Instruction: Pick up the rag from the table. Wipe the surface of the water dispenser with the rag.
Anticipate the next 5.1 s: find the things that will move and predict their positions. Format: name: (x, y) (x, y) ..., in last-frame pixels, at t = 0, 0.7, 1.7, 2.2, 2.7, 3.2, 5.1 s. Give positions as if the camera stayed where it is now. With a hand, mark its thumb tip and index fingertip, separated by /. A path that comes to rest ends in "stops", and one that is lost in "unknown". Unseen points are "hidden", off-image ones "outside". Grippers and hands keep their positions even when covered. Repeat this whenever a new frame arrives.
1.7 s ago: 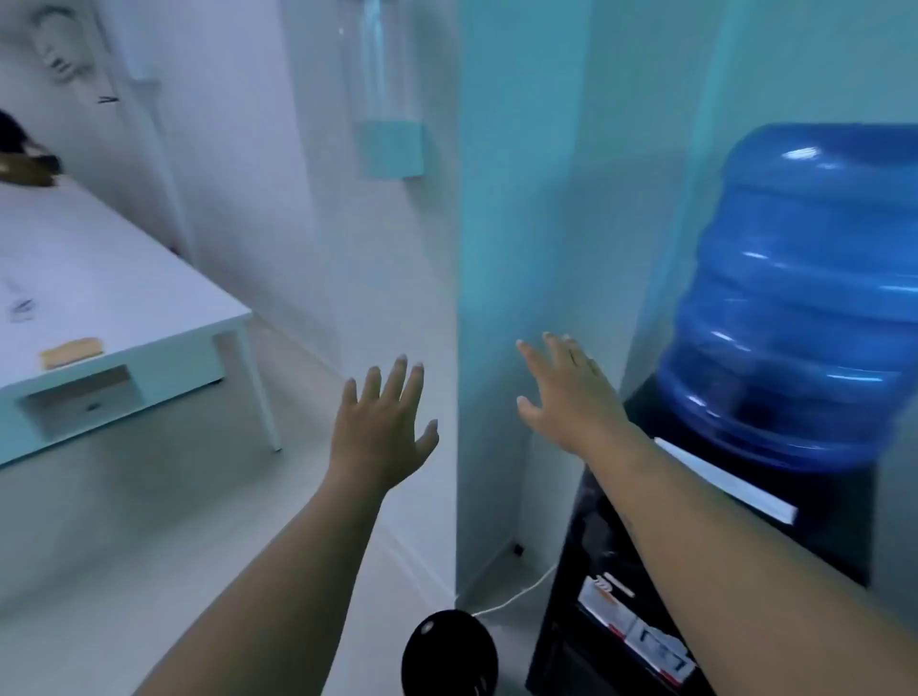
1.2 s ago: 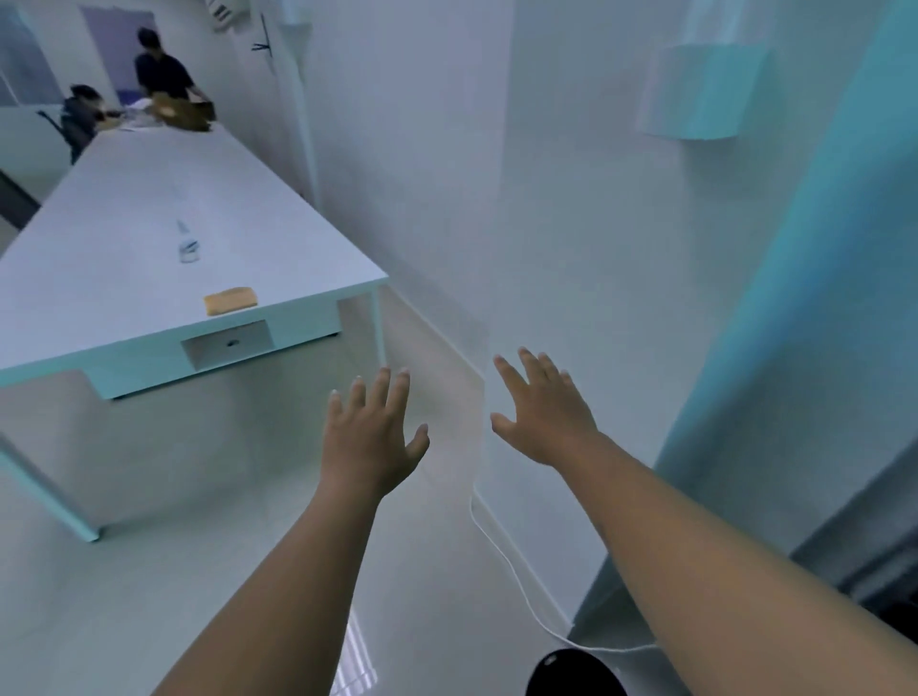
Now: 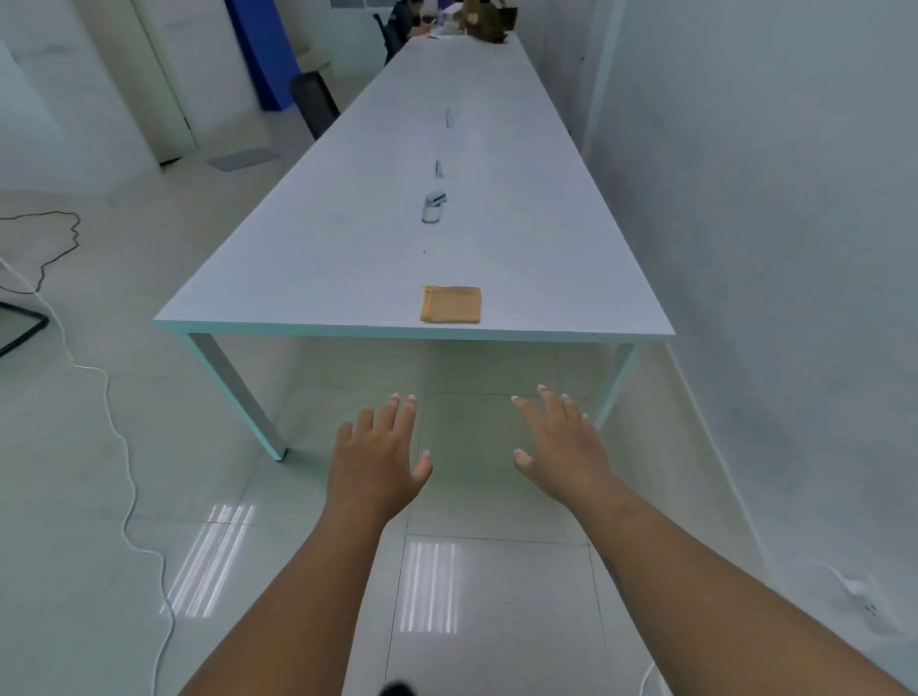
orange rag: (450, 304) (450, 304) (455, 297) (494, 232) (594, 316) outside hidden
left hand: (427, 452)/(406, 396) (409, 333)/(413, 314) (425, 309)/(426, 303) (477, 203)/(476, 210) (587, 271)/(580, 283) outside/(889, 656) unknown
right hand: (515, 449)/(518, 392) (478, 322)/(480, 297) (478, 303)/(475, 304) (525, 221)/(521, 227) (652, 316)/(633, 319) outside unknown

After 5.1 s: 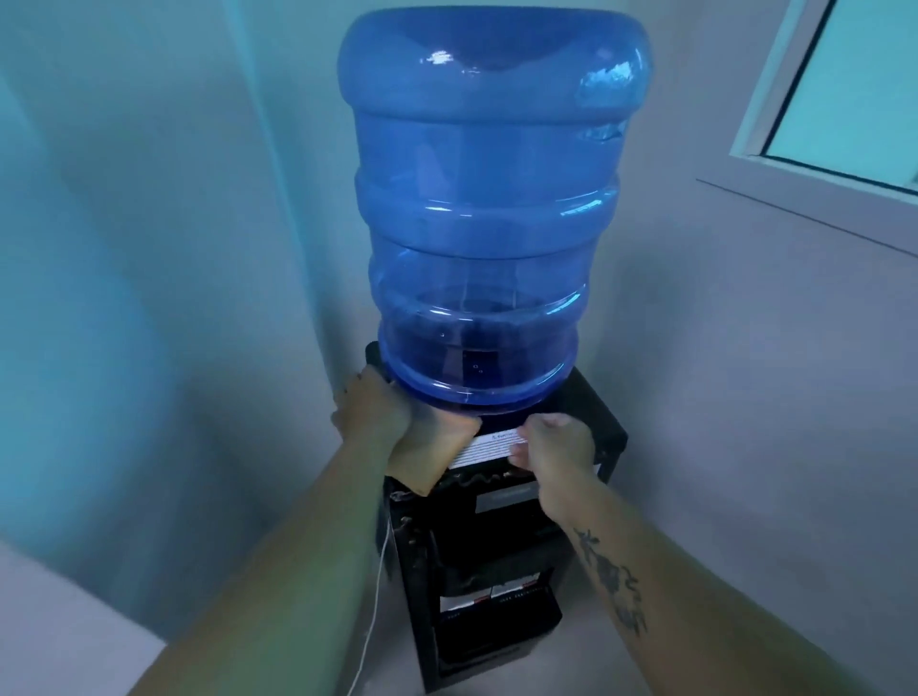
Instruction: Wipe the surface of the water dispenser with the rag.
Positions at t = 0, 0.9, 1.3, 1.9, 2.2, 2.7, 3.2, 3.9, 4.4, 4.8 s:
orange rag: (429, 445) (398, 431) (411, 433) (422, 430) (425, 436) (498, 465) (507, 601) stops
left hand: (393, 381)/(380, 379) (462, 414)/(425, 382) (468, 414)/(436, 385) (470, 427)/(440, 405) (471, 424)/(437, 398) (484, 435)/(443, 416) (527, 544)/(479, 482) outside outside/(487, 691) (495, 679)/(465, 634)
right hand: (532, 427)/(524, 421) (529, 415)/(535, 385) (529, 417)/(536, 383) (527, 423)/(536, 385) (527, 419)/(536, 377) (539, 424)/(544, 409) (574, 518)/(582, 453) outside outside/(549, 650) (532, 644)/(529, 608)

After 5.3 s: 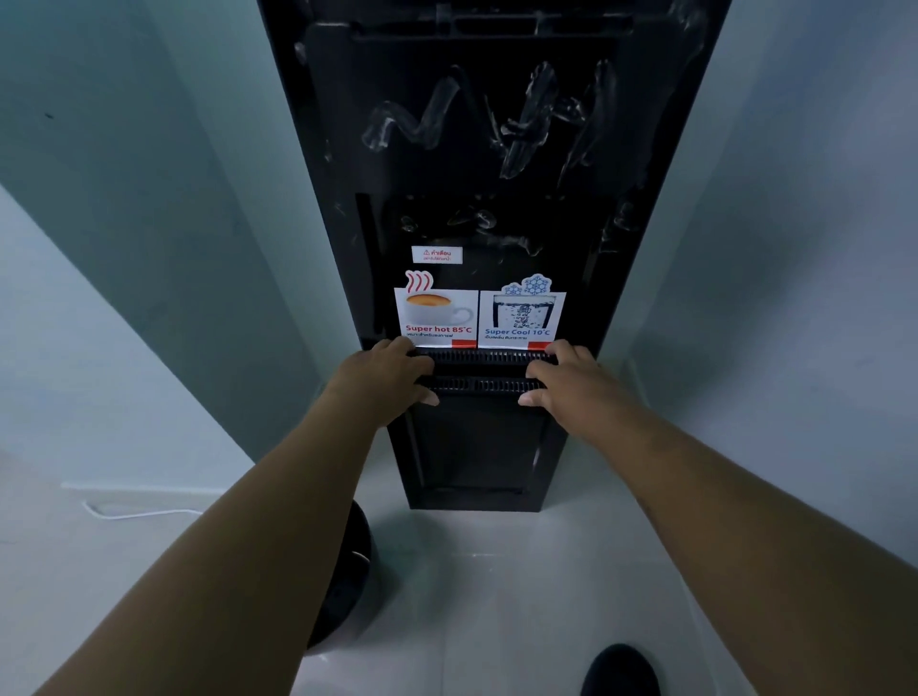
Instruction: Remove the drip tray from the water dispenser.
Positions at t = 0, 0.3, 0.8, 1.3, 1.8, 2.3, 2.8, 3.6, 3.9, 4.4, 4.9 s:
black slotted drip tray grille: (482, 372) (483, 359) (549, 228) outside outside outside outside outside hidden hidden hidden
left hand: (435, 394)/(427, 365) (429, 383)/(422, 354) (454, 275)/(439, 222) outside outside outside unknown
right hand: (522, 392)/(529, 373) (523, 383)/(527, 361) (658, 266)/(653, 227) outside outside outside unknown

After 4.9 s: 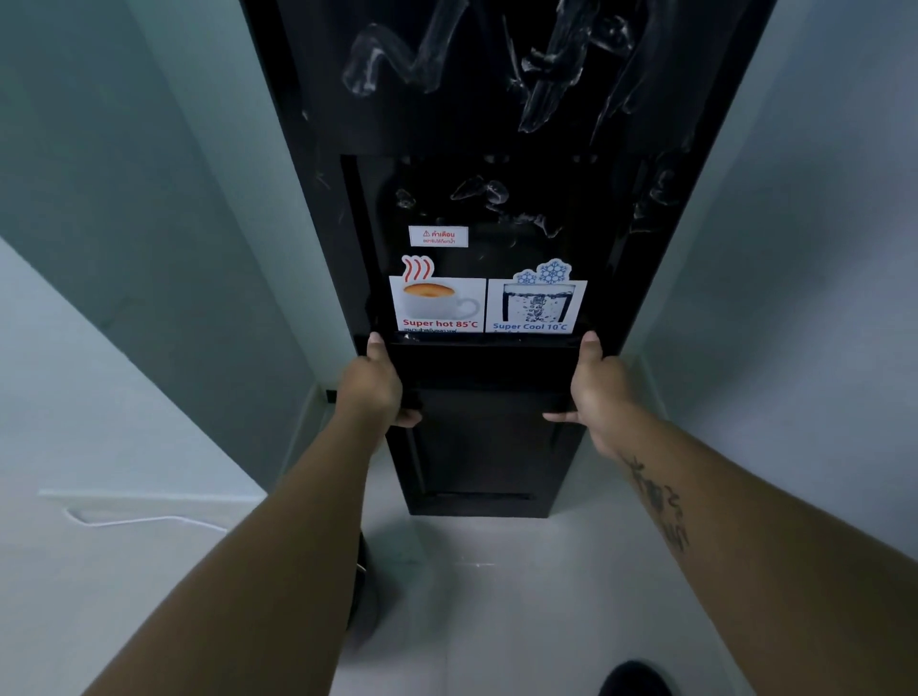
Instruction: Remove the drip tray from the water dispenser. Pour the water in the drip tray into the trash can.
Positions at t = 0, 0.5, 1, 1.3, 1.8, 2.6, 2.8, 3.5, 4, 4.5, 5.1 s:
black drip tray: (488, 373) (457, 398) outside outside (216, 646) (236, 607) (226, 609) (223, 593) (214, 601) (215, 602) (211, 593)
left hand: (372, 333)/(388, 371) (297, 336)/(339, 392) (74, 585)/(168, 589) (75, 667)/(158, 661) (116, 681)/(165, 676) (138, 631)/(171, 671) (145, 619)/(147, 683) (147, 607)/(129, 674) (141, 592)/(160, 645) (140, 583)/(162, 630) (140, 588)/(149, 647)
right hand: (589, 331)/(575, 360) (605, 347)/(565, 356) (480, 501)/(465, 512) (399, 544)/(385, 568) (332, 544)/(329, 556) (351, 543)/(355, 571) (346, 539)/(347, 577) (325, 523)/(352, 523) (320, 535)/(334, 572) (310, 527)/(324, 561) (310, 524)/(324, 559)

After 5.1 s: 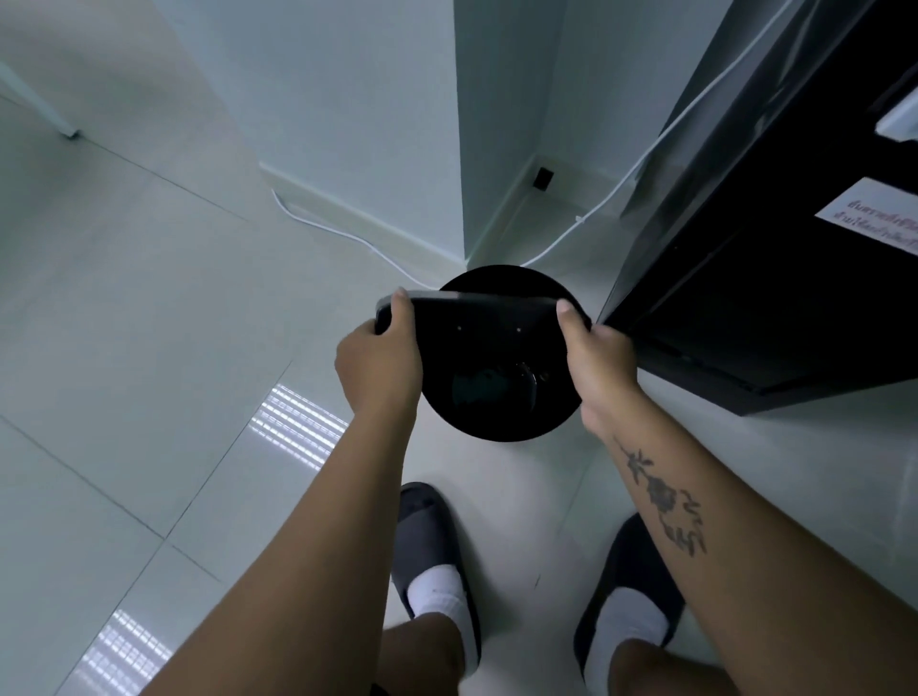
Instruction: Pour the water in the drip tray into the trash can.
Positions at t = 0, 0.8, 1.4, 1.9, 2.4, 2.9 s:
black drip tray: (485, 329) (489, 328) (485, 357) (489, 332) (494, 325) (480, 371)
left hand: (397, 288)/(393, 349) (403, 285)/(393, 345) (398, 312)/(399, 360) (405, 293)/(406, 330) (395, 276)/(414, 335) (374, 348)/(381, 359)
right hand: (565, 304)/(560, 348) (565, 304)/(570, 348) (555, 324)/(568, 364) (564, 318)/(570, 358) (583, 302)/(572, 346) (573, 331)/(569, 350)

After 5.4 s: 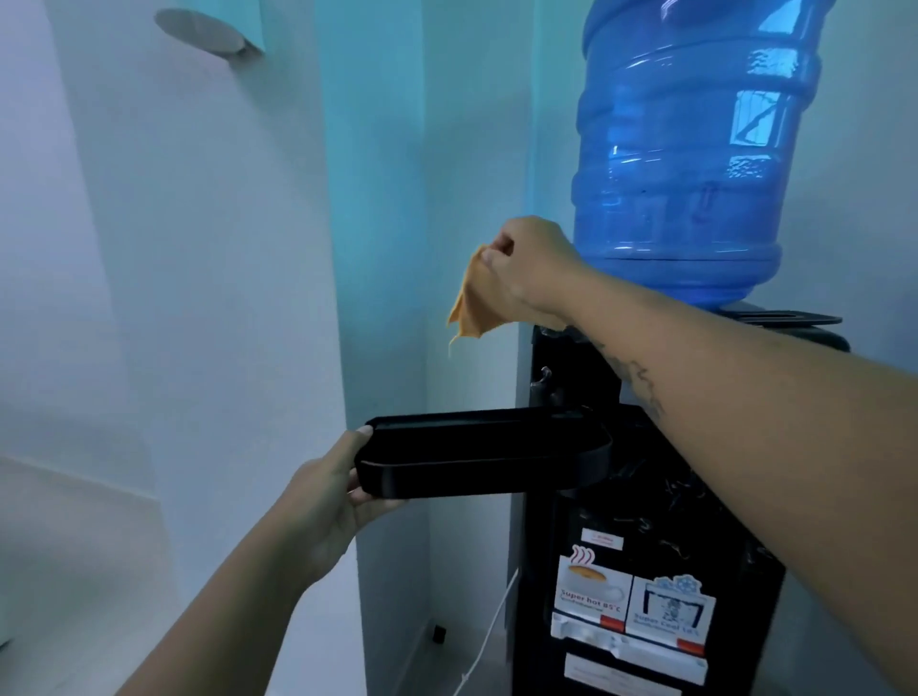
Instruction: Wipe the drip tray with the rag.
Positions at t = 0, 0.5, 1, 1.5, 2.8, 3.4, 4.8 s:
orange rag: (480, 299) (349, 461) (446, 538) (396, 551) (536, 586) (465, 549) (500, 634)
black drip tray: (483, 453) (444, 512) (412, 591) (482, 634) (467, 624) outside outside
left hand: (374, 432)/(396, 448) (309, 481)/(337, 498) (284, 518)/(319, 550) (344, 521)/(379, 559) (333, 532)/(370, 569) (429, 564)/(469, 601) (377, 634)/(413, 664)
right hand: (486, 248)/(494, 257) (398, 450)/(409, 455) (422, 566)/(455, 546) (442, 577)/(414, 560) (532, 602)/(571, 589) (453, 580)/(499, 565) (514, 649)/(527, 636)

